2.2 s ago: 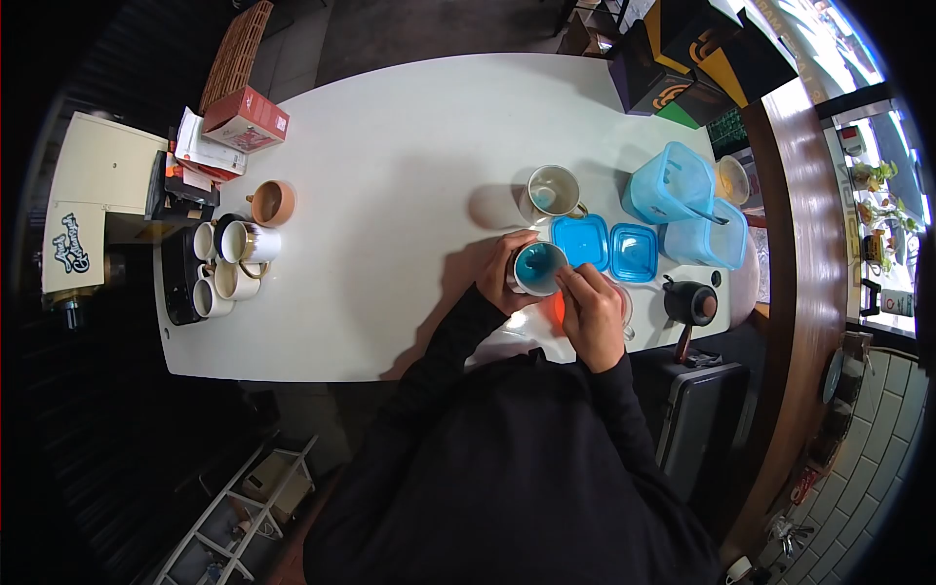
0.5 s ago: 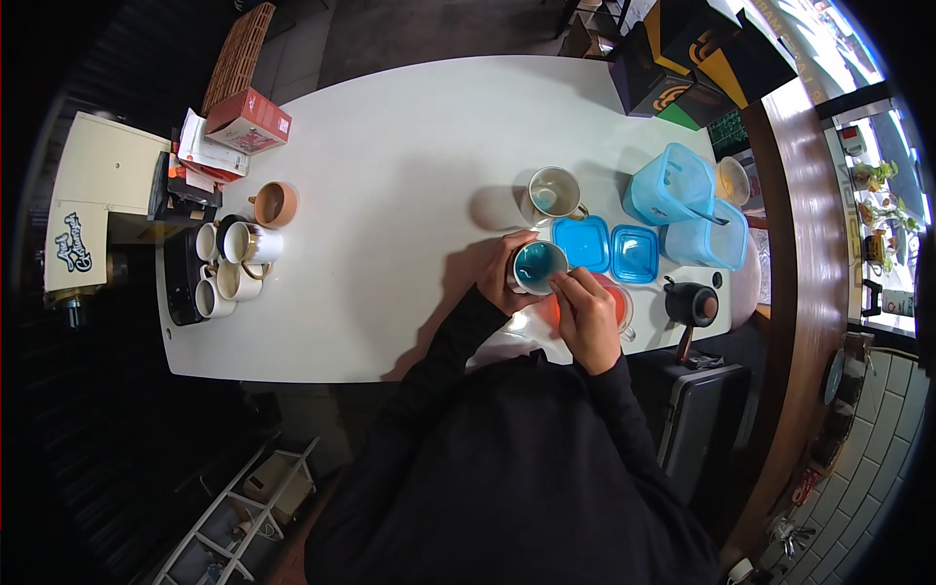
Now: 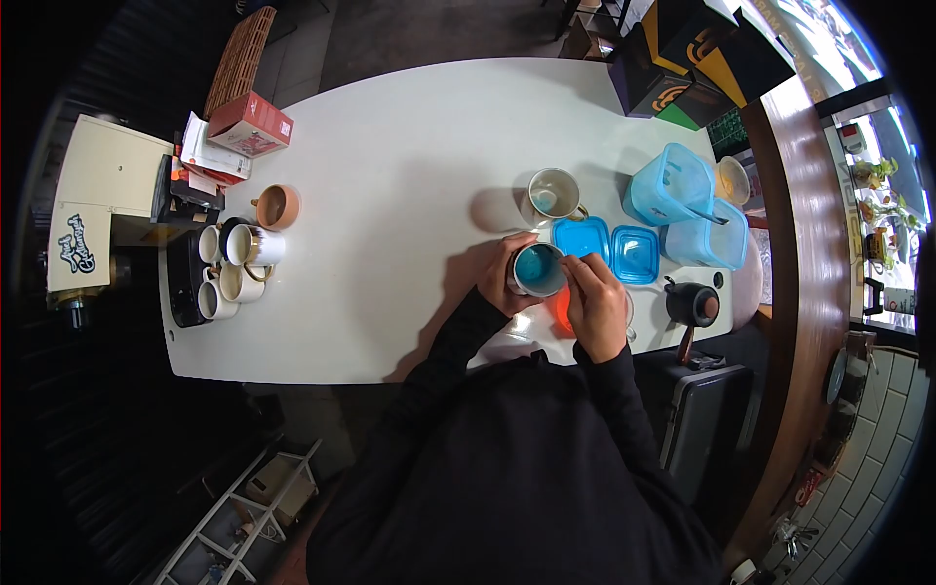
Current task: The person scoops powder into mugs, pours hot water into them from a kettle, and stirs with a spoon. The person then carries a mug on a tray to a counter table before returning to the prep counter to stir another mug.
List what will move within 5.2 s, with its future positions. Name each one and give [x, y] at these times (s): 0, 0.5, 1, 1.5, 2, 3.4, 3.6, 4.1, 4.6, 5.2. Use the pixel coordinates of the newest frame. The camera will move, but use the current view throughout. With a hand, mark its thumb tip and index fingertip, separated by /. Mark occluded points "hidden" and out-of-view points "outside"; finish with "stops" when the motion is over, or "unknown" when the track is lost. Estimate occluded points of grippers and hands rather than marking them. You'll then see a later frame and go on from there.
white mug with gold handle: [535, 271] [536, 270] [537, 269] [535, 269] [538, 270] [536, 259] [536, 259] [500, 245] [490, 237] hidden
metal stirring spoon: [553, 262] [540, 274] [557, 265] [540, 273] [555, 271] [552, 248] [553, 248] [514, 233] [500, 220] hidden
black gooseneck kettle: [693, 304] [693, 304] [693, 304] [693, 304] [693, 304] [695, 304] [693, 304] [688, 300] [696, 285] [682, 236]
left hand: [549, 293]/[531, 235] [550, 294]/[532, 237] [550, 295]/[532, 237] [549, 295]/[531, 237] [548, 294]/[531, 236] [553, 285]/[533, 231] [555, 284]/[534, 231] [525, 270]/[495, 219] [512, 236]/[474, 181] [564, 228]/[551, 159]
right hand: [568, 273]/[563, 260] [551, 284]/[547, 273] [567, 275]/[566, 265] [552, 280]/[550, 270] [568, 279]/[567, 270] [683, 334]/[726, 301] [678, 333]/[723, 304] [681, 328]/[719, 300] [690, 322]/[728, 278] [677, 278]/[710, 224]

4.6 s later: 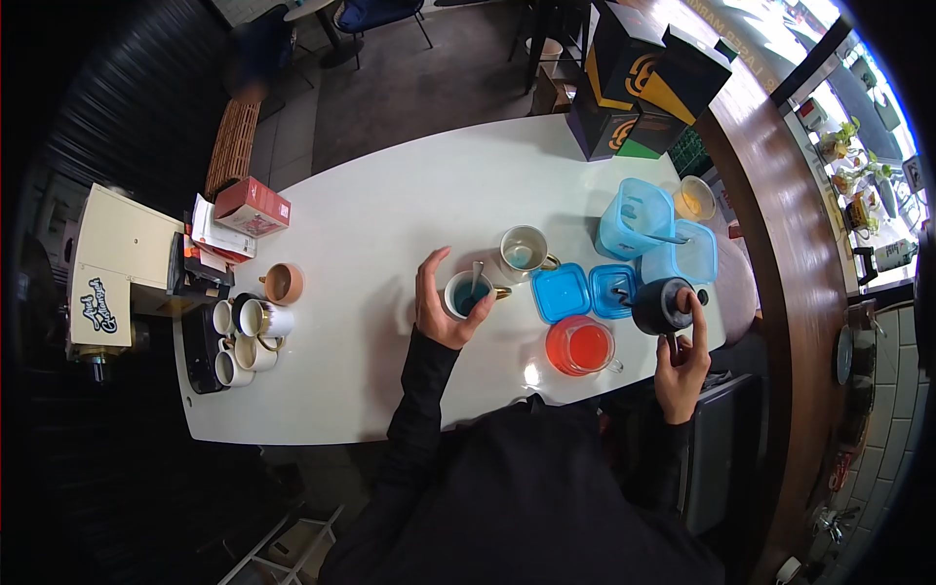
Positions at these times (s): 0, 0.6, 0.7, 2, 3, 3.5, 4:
black gooseneck kettle: [664, 306] [638, 263] [637, 262] [613, 255] stops
left hand: [488, 292]/[448, 248] [538, 278]/[519, 217] [538, 279]/[518, 220] [537, 289]/[534, 241] stops
right hand: [667, 341]/[695, 292] [644, 303]/[663, 246] [643, 301]/[662, 245] [618, 300]/[620, 237] stops

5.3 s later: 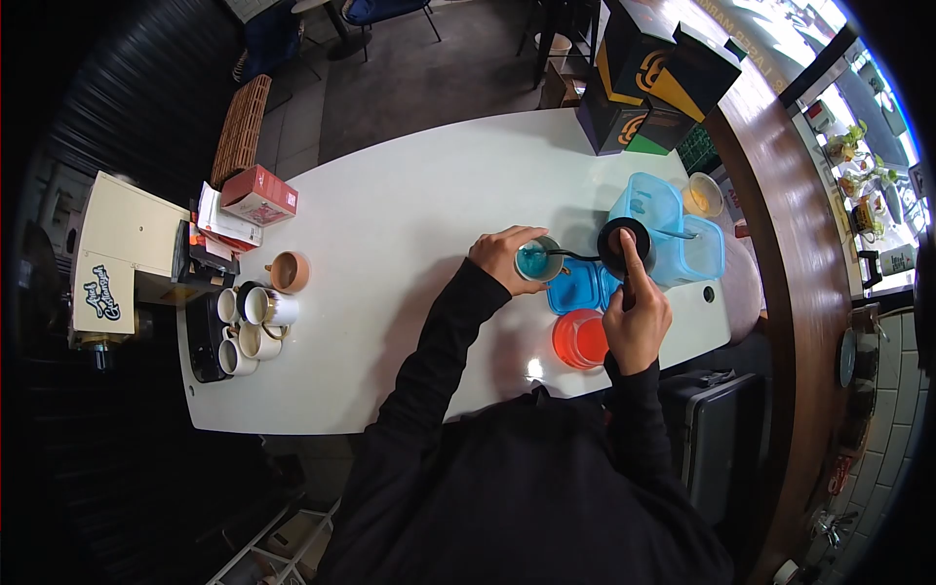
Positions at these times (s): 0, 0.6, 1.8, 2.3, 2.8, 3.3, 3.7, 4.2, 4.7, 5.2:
black gooseneck kettle: [624, 247] [626, 248] [624, 263] [635, 261] [627, 254] [628, 254] [628, 253] [630, 260] [668, 304] [686, 327]
right hand: [625, 295]/[627, 231] [631, 296]/[631, 231] [629, 301]/[641, 239] [638, 303]/[646, 240] [628, 301]/[630, 239] [629, 298]/[632, 237] [630, 300]/[632, 237] [631, 302]/[640, 240] [674, 334]/[702, 286] [686, 352]/[716, 319]

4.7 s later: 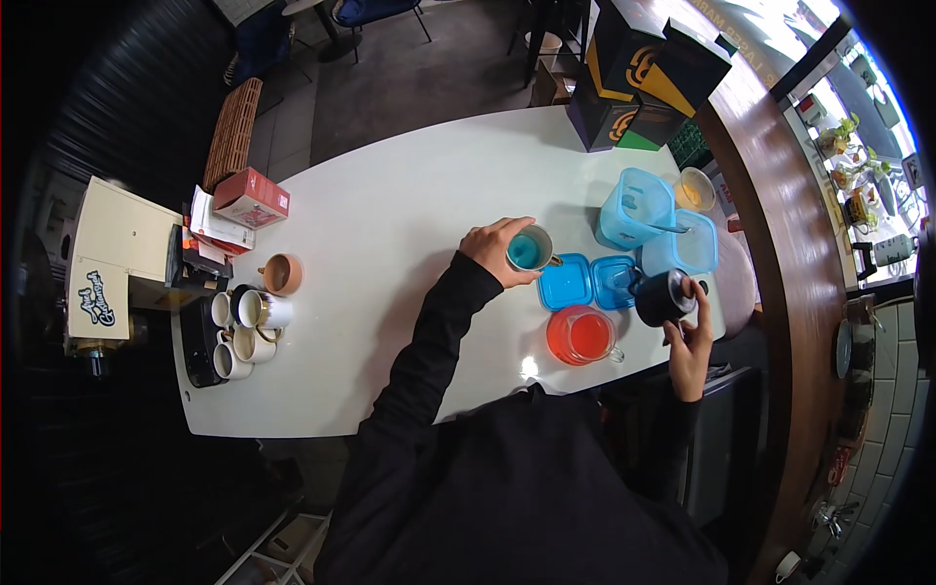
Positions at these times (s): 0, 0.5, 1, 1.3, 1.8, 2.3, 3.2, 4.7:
metal stirring spoon: hidden hidden [481, 268] [479, 270] [485, 269] [476, 263] [482, 282] [531, 239]
black gooseneck kettle: [663, 297] [681, 320] [679, 311] stops
left hand: [535, 273]/[531, 223] [539, 271]/[523, 212] [477, 268]/[456, 215] [487, 319]/[454, 248] [495, 309]/[464, 258] stops
right hand: [669, 326]/[696, 278] [681, 345]/[711, 311] [674, 333]/[705, 304] [668, 335]/[703, 300] [517, 285]/[517, 257] [479, 271]/[484, 259] [491, 290]/[487, 282] [549, 241]/[546, 232]

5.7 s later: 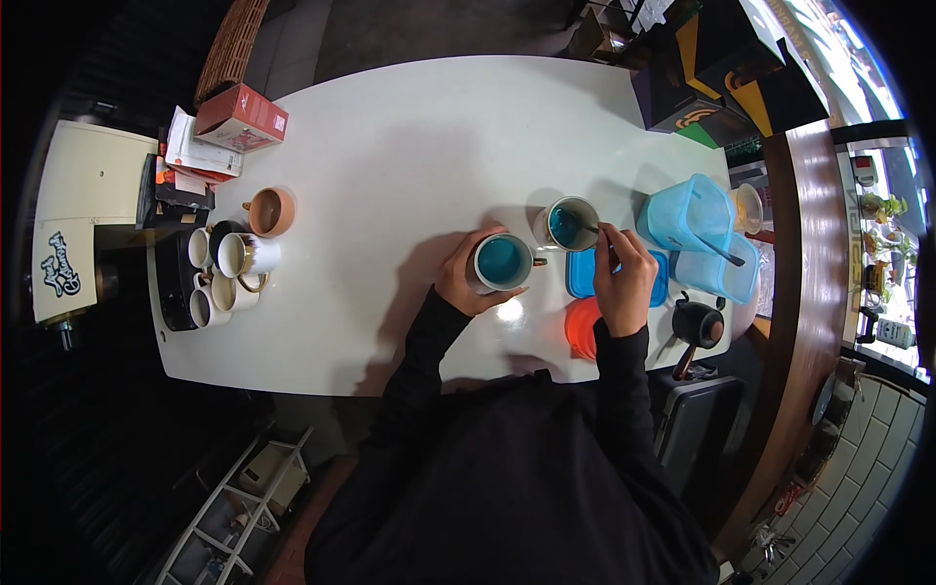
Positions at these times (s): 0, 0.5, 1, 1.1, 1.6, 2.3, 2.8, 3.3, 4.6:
white mug with gold handle: [500, 262] [501, 262] [500, 261] [500, 262] [500, 261] [500, 261] [503, 276] [503, 297] [497, 316]
left hand: [519, 289]/[501, 229] [519, 288]/[501, 230] [520, 288]/[501, 229] [520, 289]/[501, 229] [520, 288]/[501, 230] [521, 290]/[499, 229] [520, 301]/[502, 240] [521, 317]/[502, 260] [512, 343]/[504, 288]
right hand: [603, 234]/[601, 224] [602, 233]/[600, 225] [599, 229]/[597, 221] [597, 232]/[595, 226] [600, 232]/[598, 225] [606, 244]/[612, 224] [593, 298]/[590, 282] [540, 315]/[538, 288] [519, 339]/[530, 319]

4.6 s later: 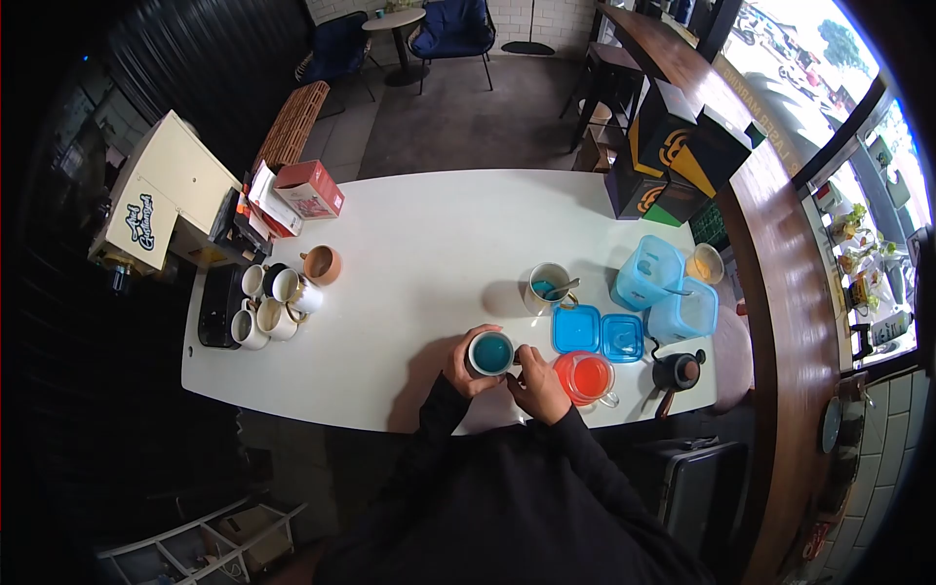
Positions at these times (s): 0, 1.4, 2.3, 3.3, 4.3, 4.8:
white mug with gold handle: [490, 354] [456, 406] outside outside outside outside
left hand: [501, 375]/[495, 329] [404, 515]/[392, 501] outside outside outside outside
right hand: [508, 378]/[517, 359] [472, 431]/[480, 424] outside outside outside outside

